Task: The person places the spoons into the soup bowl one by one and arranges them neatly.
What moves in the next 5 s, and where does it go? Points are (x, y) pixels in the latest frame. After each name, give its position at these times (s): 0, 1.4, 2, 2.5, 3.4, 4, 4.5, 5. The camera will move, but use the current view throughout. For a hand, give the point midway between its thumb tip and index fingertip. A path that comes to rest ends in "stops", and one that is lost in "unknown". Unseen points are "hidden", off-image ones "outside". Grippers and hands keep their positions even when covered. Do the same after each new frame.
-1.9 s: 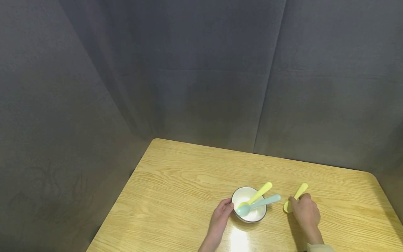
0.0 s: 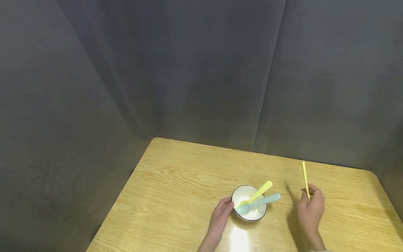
yellow plastic spoon: (307, 185) (310, 191) (311, 189) (309, 189) (297, 197) (292, 197) (285, 198) (281, 199)
white soup bowl with dark rim: (249, 204) (249, 204) (249, 204) (249, 204) (250, 204) (255, 209) (257, 207) (258, 205)
right hand: (300, 185) (297, 185) (297, 181) (294, 182) (284, 189) (281, 188) (277, 190) (276, 191)

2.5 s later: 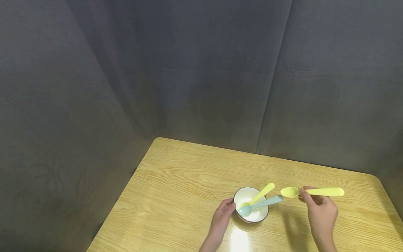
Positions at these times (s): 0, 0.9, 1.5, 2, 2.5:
yellow plastic spoon: (311, 192) (300, 199) (294, 199) (287, 200) (283, 201)
white soup bowl with dark rim: (251, 205) (252, 206) (256, 211) (259, 209) (260, 207)
right hand: (297, 184) (287, 191) (283, 190) (279, 192) (278, 193)

